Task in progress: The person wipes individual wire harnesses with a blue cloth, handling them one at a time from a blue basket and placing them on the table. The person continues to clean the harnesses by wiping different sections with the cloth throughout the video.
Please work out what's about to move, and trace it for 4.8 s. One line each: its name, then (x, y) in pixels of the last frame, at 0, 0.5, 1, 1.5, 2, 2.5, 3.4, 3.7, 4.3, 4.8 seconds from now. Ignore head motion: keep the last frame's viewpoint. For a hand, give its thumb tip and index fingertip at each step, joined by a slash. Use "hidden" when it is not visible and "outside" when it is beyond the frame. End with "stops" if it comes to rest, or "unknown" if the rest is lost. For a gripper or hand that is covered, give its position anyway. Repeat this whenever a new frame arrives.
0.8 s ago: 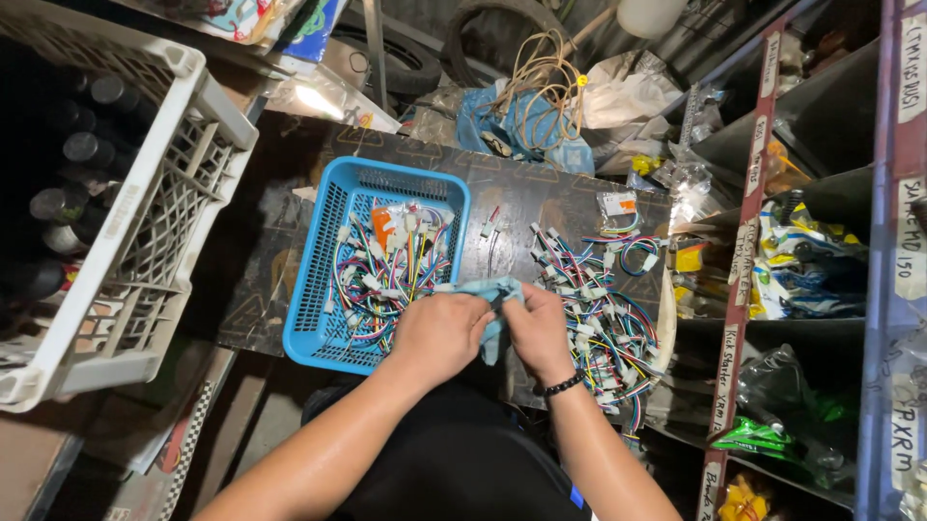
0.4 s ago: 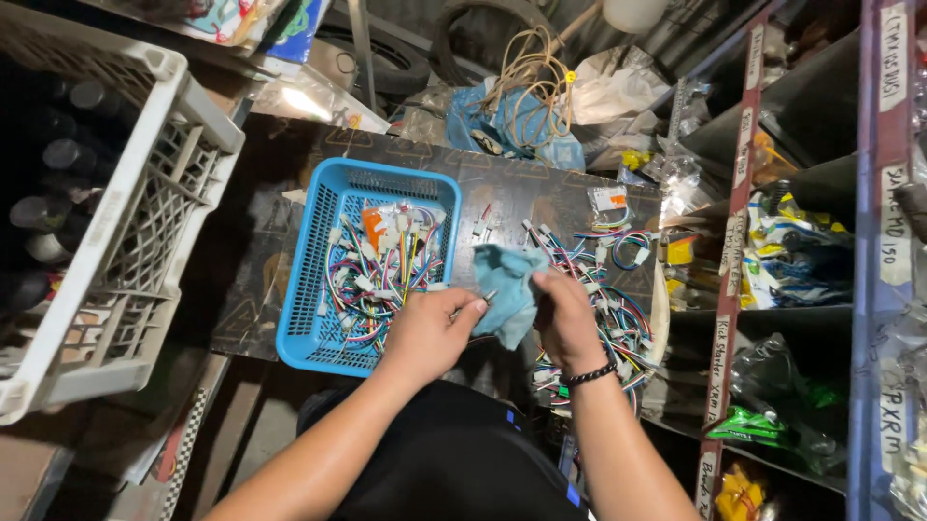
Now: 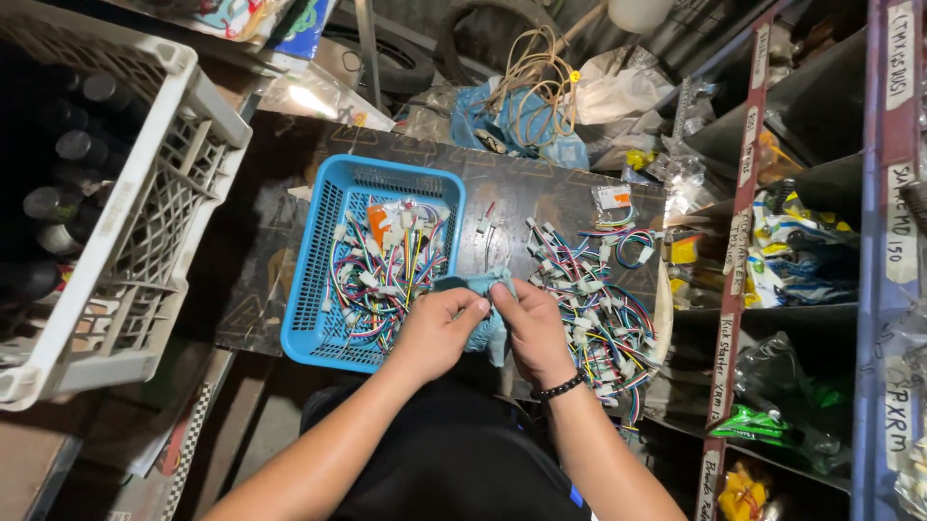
light blue cloth: (490, 307) (503, 305) (467, 296) (458, 306) (456, 285) (453, 282) (467, 324) (487, 340) (570, 350) (563, 325)
wire harness with black connector: (481, 300) (489, 293) (475, 277) (476, 275) (453, 293) (458, 282) hidden hidden hidden hidden
left hand: (481, 308)/(488, 314) (471, 304)/(482, 309) (460, 301)/(469, 315) (450, 306)/(460, 320) (444, 301)/(453, 321) (443, 305)/(450, 316) (447, 297)/(436, 267) (476, 305)/(467, 279) (566, 314)/(555, 293) (558, 286)/(551, 280)
right hand: (497, 287)/(489, 292) (534, 265)/(520, 277) (481, 288)/(471, 292) (469, 289)/(465, 300) (481, 269)/(474, 279) (457, 282)/(450, 295) (445, 268)/(439, 264) (476, 282)/(468, 282) (572, 304)/(570, 299) (562, 280)/(554, 275)

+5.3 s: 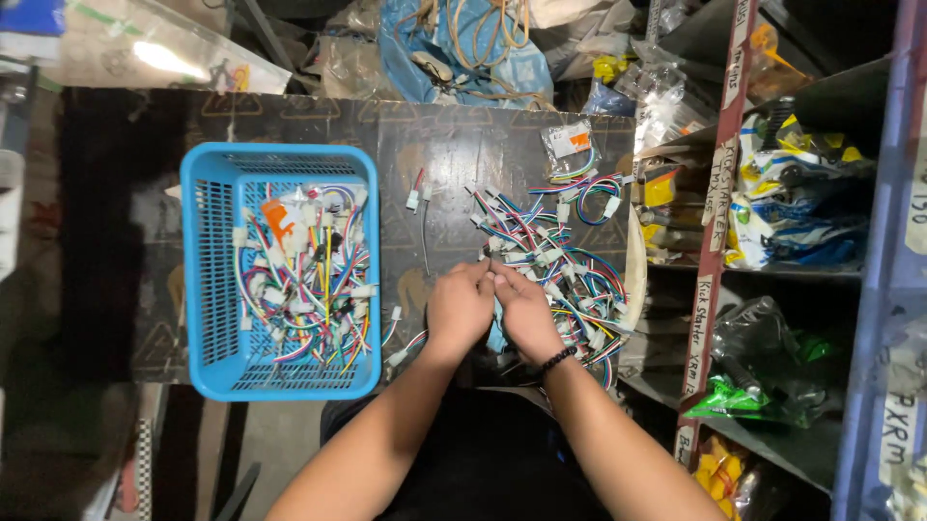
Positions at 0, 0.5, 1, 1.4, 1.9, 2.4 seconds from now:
light blue cloth: (497, 330) (464, 357) (408, 364) (387, 382) (395, 377) (408, 362)
wire harness with white connector: (487, 265) (408, 313) (383, 350) (363, 352) (377, 350) (377, 371)
left hand: (486, 279)/(489, 265) (406, 316)/(410, 306) (378, 366)/(383, 354) (361, 361)/(365, 353) (374, 361)/(379, 360) (370, 374)/(374, 378)
right hand: (496, 279)/(486, 263) (482, 311)/(465, 299) (399, 346)/(404, 309) (377, 356)/(378, 328) (399, 329)/(385, 325) (405, 334)/(400, 324)

